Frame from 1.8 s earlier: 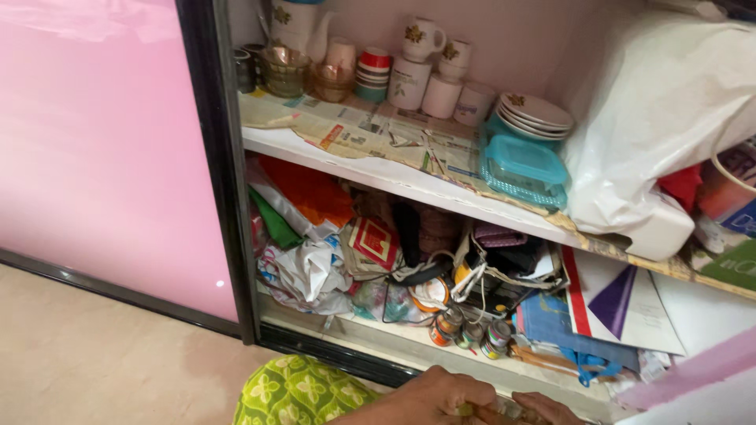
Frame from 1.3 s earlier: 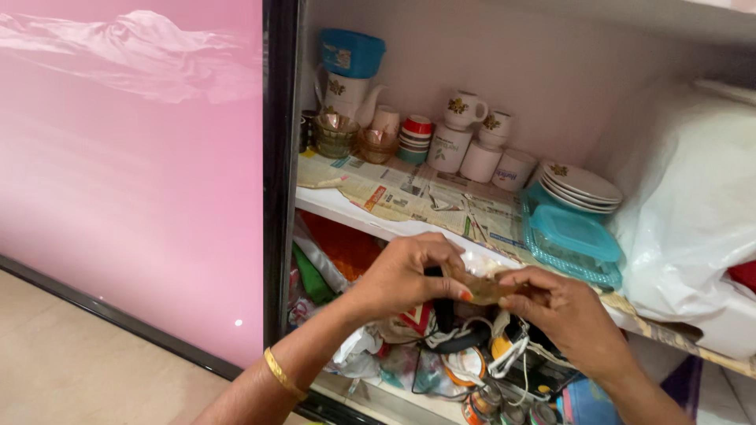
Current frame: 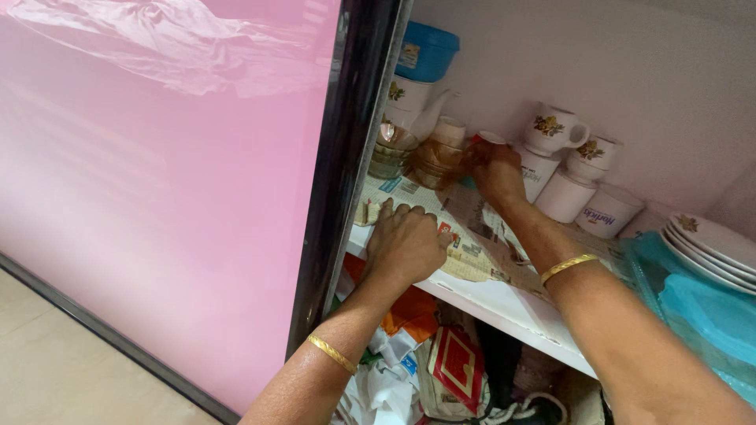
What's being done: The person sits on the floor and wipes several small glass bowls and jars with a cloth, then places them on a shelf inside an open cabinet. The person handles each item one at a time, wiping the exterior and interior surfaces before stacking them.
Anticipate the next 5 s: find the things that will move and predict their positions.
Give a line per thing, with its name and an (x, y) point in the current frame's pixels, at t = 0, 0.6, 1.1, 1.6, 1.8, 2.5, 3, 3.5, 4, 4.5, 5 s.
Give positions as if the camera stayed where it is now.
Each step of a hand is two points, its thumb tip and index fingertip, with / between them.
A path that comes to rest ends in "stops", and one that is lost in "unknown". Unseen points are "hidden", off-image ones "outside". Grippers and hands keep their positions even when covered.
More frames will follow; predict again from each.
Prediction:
left hand: (453, 236)/(425, 235) (456, 239)/(427, 236) (454, 237)/(427, 234) (452, 232)/(428, 230) (448, 233)/(427, 230) (530, 402)/(539, 395) outside outside outside outside outside
right hand: (471, 159)/(468, 156) (463, 170)/(461, 158) (458, 173)/(464, 166) (449, 169)/(456, 163) (458, 167)/(472, 155) outside/(594, 404) outside outside unknown

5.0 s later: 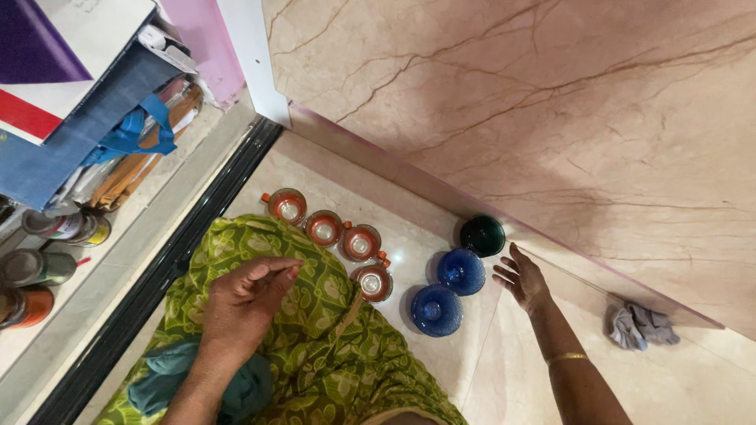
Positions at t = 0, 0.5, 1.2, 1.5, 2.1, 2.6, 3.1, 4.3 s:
dark green glass bowl: (482, 235) (468, 225) (378, 201) (358, 198) (348, 204) (334, 209) outside outside
dark green glass bowl: (481, 240) (468, 230) (379, 206) (360, 203) (353, 214) stops
teal cloth: (219, 380) (219, 380) (219, 380) (219, 380) (219, 380) (219, 380) (219, 380) outside
left hand: (290, 274)/(295, 263) (269, 281)/(274, 270) (248, 291)/(253, 279) (239, 298)/(246, 285) (202, 321)/(210, 306) (188, 325)/(199, 310) (50, 415)/(120, 355) outside
right hand: (514, 247)/(508, 250) (479, 227)/(475, 219) (391, 200)/(387, 197) (374, 195)/(379, 194) (369, 223)/(362, 213) (358, 214)/(357, 208) (176, 419)/outside outside

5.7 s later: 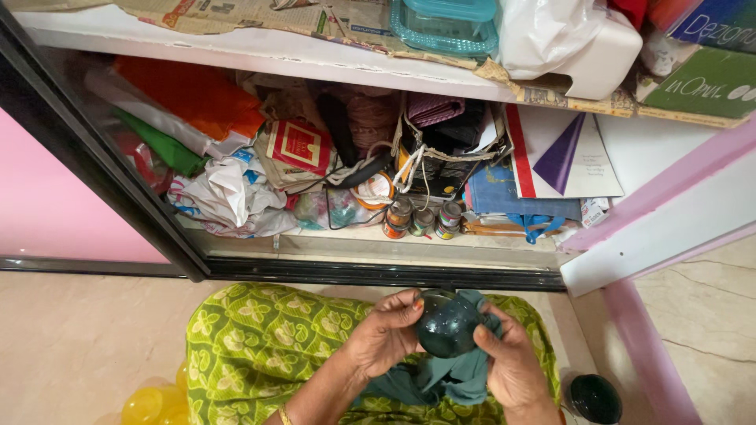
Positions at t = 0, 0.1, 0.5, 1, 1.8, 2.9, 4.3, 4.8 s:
dark green glass bowl: (446, 323) (447, 322) (437, 301) (451, 314) (443, 325) (437, 326) (440, 322) (438, 302)
teal cloth: (446, 375) (450, 374) (489, 345) (443, 351) (435, 352) (453, 310) (440, 344) (439, 342)
left hand: (420, 299)/(426, 305) (419, 307)/(428, 310) (418, 308)/(426, 303) (442, 330)/(449, 333) (444, 347)/(442, 341) (439, 333)/(450, 320) (441, 344)/(457, 328) (427, 316)/(444, 291)
right hand: (479, 329)/(468, 310) (488, 317)/(475, 300) (525, 319)/(523, 301) (471, 286)/(458, 271) (459, 305)/(453, 284) (460, 339)/(456, 313) (463, 295)/(451, 283) (477, 297)/(468, 272)

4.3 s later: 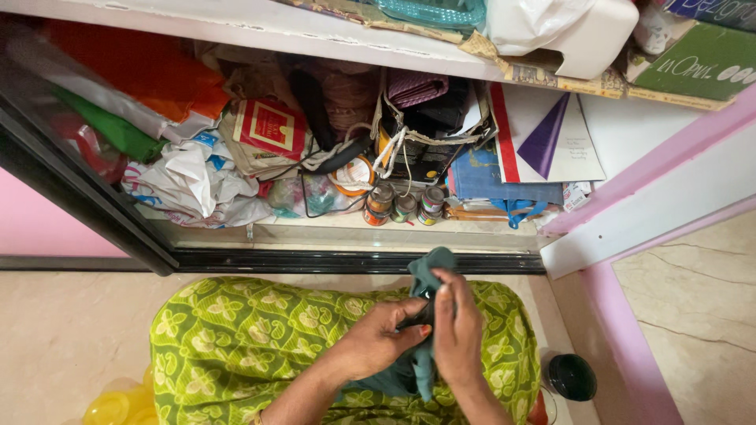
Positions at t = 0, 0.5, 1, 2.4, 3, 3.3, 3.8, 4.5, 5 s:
dark green glass bowl: (423, 313) (421, 295) (409, 292) (422, 295) (382, 304) (385, 300) (390, 304) (395, 302) (393, 293)
teal cloth: (423, 336) (422, 336) (412, 338) (409, 358) (398, 315) (397, 295) (405, 339) (392, 350) (389, 317)
left hand: (424, 336)/(441, 319) (409, 310)/(427, 282) (413, 304)/(423, 283) (403, 297)/(411, 270) (364, 266)/(388, 265) (370, 268)/(400, 271) (377, 270)/(401, 273) (380, 275)/(399, 275) (373, 263)/(398, 259)
right hand: (447, 284)/(433, 271) (461, 287)/(452, 260) (432, 264)/(424, 242) (455, 274)/(442, 269) (402, 304)/(412, 269) (354, 347)/(379, 295) (411, 323)/(413, 309) (386, 335)/(391, 319) (382, 327)/(387, 305)

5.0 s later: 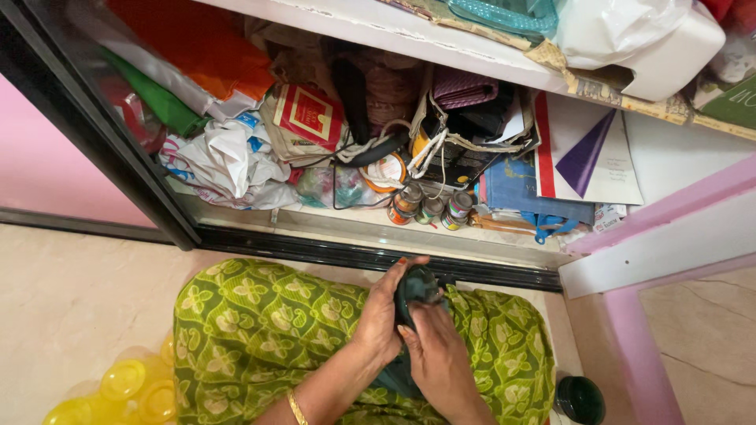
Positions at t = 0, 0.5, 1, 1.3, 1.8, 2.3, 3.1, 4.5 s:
dark green glass bowl: (417, 295) (445, 312) (449, 303) (452, 297) (451, 294) (431, 286) (417, 286) (423, 311)
teal cloth: (411, 319) (450, 344) (441, 289) (447, 336) (444, 338) (461, 274) (420, 333) (407, 373)
left hand: (399, 263)/(424, 262) (417, 288)/(415, 292) (437, 302)/(444, 302) (451, 314)/(447, 317) (434, 303)/(449, 286) (436, 298)/(448, 280) (390, 262)/(417, 258) (417, 275)/(432, 281)
right hand: (403, 328)/(409, 306) (497, 294)/(477, 283) (439, 306)/(445, 276) (481, 269)/(459, 267) (496, 280)/(478, 272) (445, 303)/(452, 271) (447, 308)/(443, 294) (427, 326)/(419, 306)

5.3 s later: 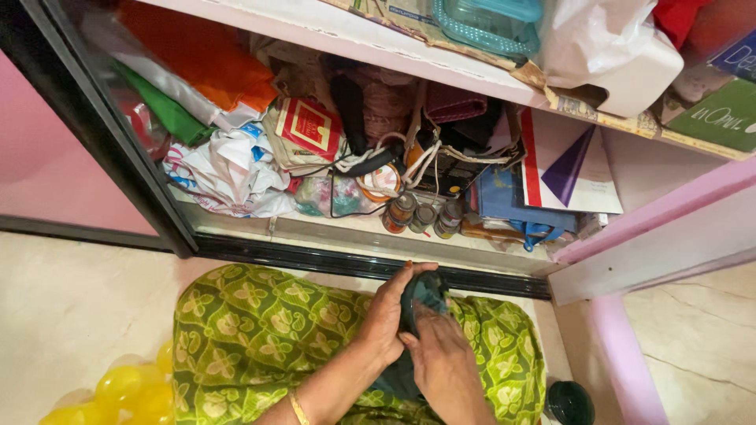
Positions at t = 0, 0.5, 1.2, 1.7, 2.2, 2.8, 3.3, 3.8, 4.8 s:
dark green glass bowl: (423, 300) (460, 323) (461, 282) (453, 263) (465, 288) (459, 283) (416, 289) (425, 324) (402, 252)
teal cloth: (411, 336) (444, 363) (458, 308) (473, 278) (460, 320) (455, 310) (435, 304) hidden hidden
left hand: (407, 267)/(430, 268) (435, 292)/(436, 293) (461, 293)/(460, 304) (433, 262)/(437, 267) (460, 291)/(458, 301) (457, 289)/(454, 302) (403, 257)/(427, 258) (431, 287)/(445, 283) (361, 217)/(401, 220)
right hand: (407, 337)/(417, 308) (502, 311)/(485, 293) (490, 263)/(471, 255) (484, 281)/(478, 257) (495, 249)/(471, 239) (490, 260)/(474, 250) (452, 284)/(458, 271) (427, 313)/(420, 280) (409, 279)/(403, 263)

